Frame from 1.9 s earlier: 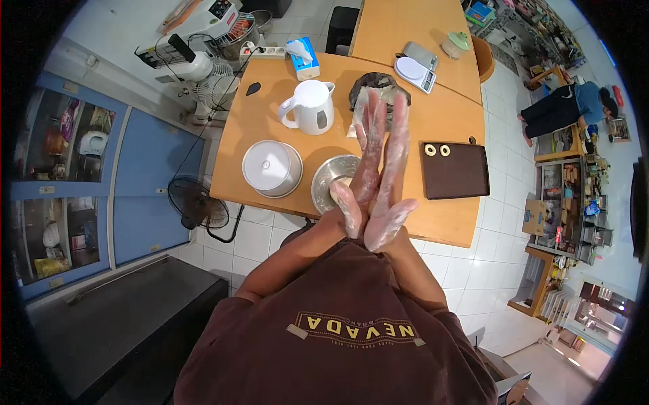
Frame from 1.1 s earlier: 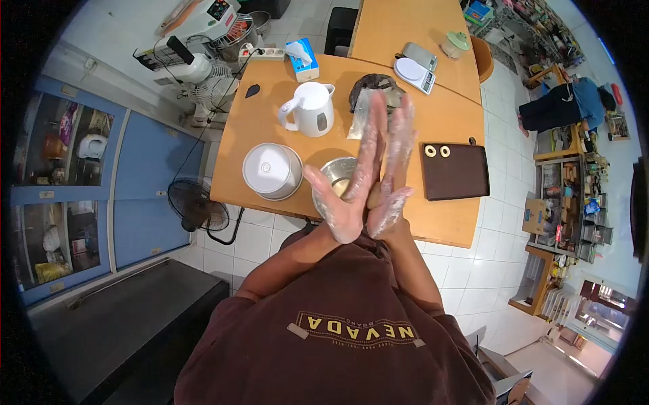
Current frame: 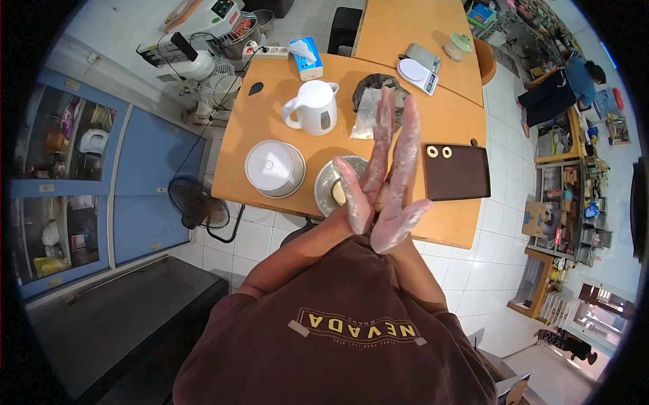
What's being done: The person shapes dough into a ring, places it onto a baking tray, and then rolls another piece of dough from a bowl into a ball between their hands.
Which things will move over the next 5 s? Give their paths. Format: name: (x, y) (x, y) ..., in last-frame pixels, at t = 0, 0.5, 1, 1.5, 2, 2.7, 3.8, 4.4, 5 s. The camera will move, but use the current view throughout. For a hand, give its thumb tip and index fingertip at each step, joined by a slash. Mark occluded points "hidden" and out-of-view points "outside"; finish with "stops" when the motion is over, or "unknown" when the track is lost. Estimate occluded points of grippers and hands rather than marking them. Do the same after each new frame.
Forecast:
small dough ball: (381, 197) (381, 196) (387, 199) (390, 209) (378, 199) (358, 194) (348, 209) (356, 210) (360, 211)
left hand: (329, 168)/(387, 105) (319, 170)/(382, 106) (320, 184)/(391, 115) (330, 211)/(395, 120) (327, 189)/(382, 112) (288, 150)/(355, 98) (284, 167)/(347, 114) (289, 189)/(347, 98) (291, 192)/(352, 104)
right hand: (435, 208)/(416, 104) (438, 212)/(416, 108) (435, 198)/(419, 104) (441, 221)/(434, 109) (406, 188)/(410, 106) (385, 210)/(379, 124) (377, 241)/(358, 145) (400, 227)/(384, 133) (403, 227)/(390, 126)

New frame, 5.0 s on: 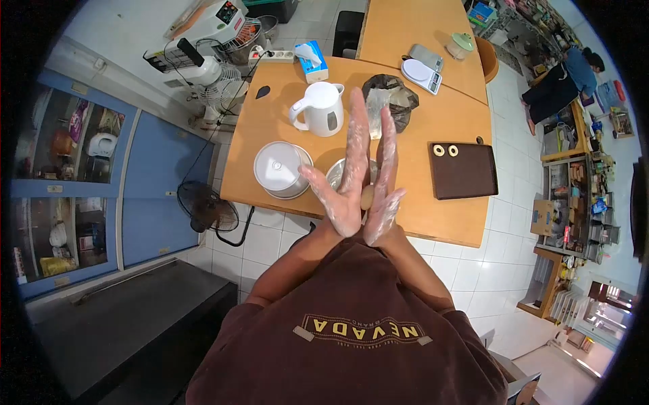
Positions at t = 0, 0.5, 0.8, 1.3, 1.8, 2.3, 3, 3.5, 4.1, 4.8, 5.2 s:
small dough ball: (367, 197) (375, 200) (376, 196) (389, 197) (394, 197) hidden hidden hidden (387, 204) hidden hidden
left hand: (299, 177)/(356, 97) (324, 188)/(371, 111) (306, 181)/(368, 108) (349, 192)/(381, 117) (371, 183)/(388, 117) (348, 165)/(388, 126) (341, 185)/(385, 125) (341, 194)/(391, 133) (323, 184)/(385, 136) (339, 219)/(391, 137) unknown
right hand: (409, 211)/(393, 117) (409, 210)/(394, 117) (411, 193)/(402, 108) (427, 198)/(410, 110) (440, 195)/(411, 110) (436, 207)/(408, 116) (427, 191)/(395, 112) (417, 197)/(389, 116) (424, 197)/(398, 111) (454, 209)/(428, 110) (403, 200)/(397, 110)

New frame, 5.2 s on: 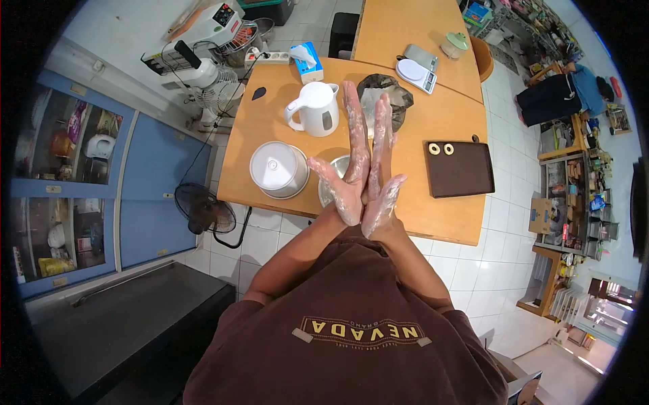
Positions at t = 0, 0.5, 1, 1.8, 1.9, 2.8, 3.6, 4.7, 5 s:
right hand: (392, 189)/(386, 103) (431, 182)/(403, 94) (335, 151)/(379, 85) unknown

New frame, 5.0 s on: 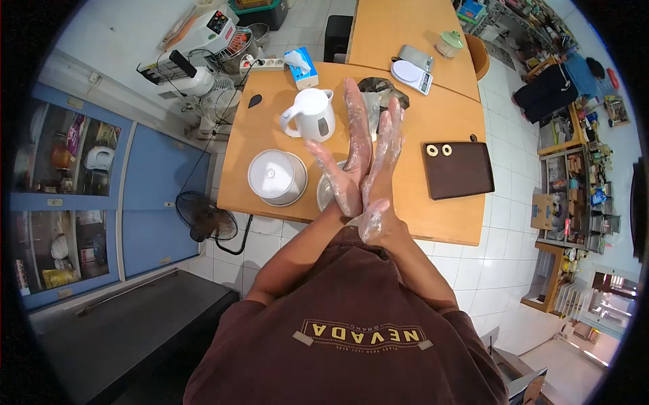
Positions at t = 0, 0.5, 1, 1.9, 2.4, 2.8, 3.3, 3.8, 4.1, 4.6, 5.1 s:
small dough ball: hidden hidden hidden hidden (479, 186) (493, 194) (508, 203) (498, 201) (490, 194) (481, 192) (498, 206)
right hand: (305, 166)/(356, 85) (342, 158)/(408, 91) (308, 164)/(375, 93) (383, 146)/(412, 89) (478, 170)/(494, 118) (502, 181)/(513, 137) (527, 187)/(518, 125) (530, 205)/(515, 134) (535, 182)/(512, 125) unknown

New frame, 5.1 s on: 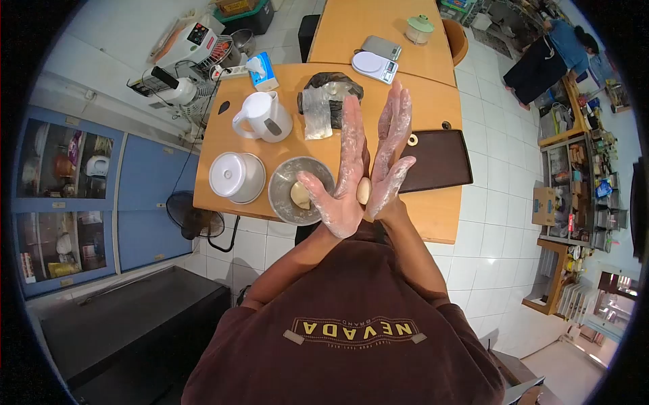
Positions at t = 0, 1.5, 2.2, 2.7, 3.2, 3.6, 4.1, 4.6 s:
small dough ball: (363, 190) (366, 189) (360, 190) (350, 190) (359, 196) (350, 191) (347, 191) (347, 197)
left hand: (297, 180)/(349, 103) (309, 186)/(356, 110) (307, 168)/(351, 103) (259, 178)/(318, 91) (294, 205)/(345, 112) (298, 176)/(338, 101) (281, 170)/(323, 87) (266, 202)/(313, 87)
right hand: (414, 162)/(396, 91) (432, 161)/(402, 89) (426, 200)/(395, 108) (402, 189)/(383, 108) (417, 183)/(396, 98) (387, 214)/(382, 117) (391, 213)/(380, 115) (396, 234)/(380, 128)

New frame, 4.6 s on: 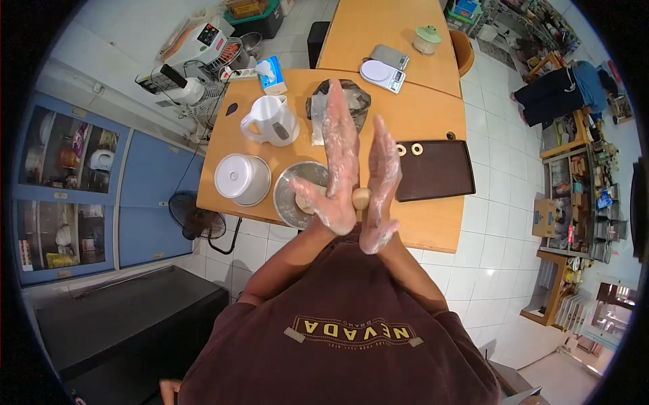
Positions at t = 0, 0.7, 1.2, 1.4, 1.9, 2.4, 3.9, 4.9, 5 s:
small dough ball: (361, 198) (353, 207) (356, 199) (347, 196) (349, 195) (358, 196) hidden hidden hidden
right hand: (406, 236)/(393, 134) (419, 258)/(400, 138) (394, 223)/(394, 122) (390, 215)/(371, 129) (340, 217)/(373, 131) (377, 209)/(392, 109) (381, 210)/(366, 108) (362, 226)/(335, 127) (378, 221)/(349, 115)

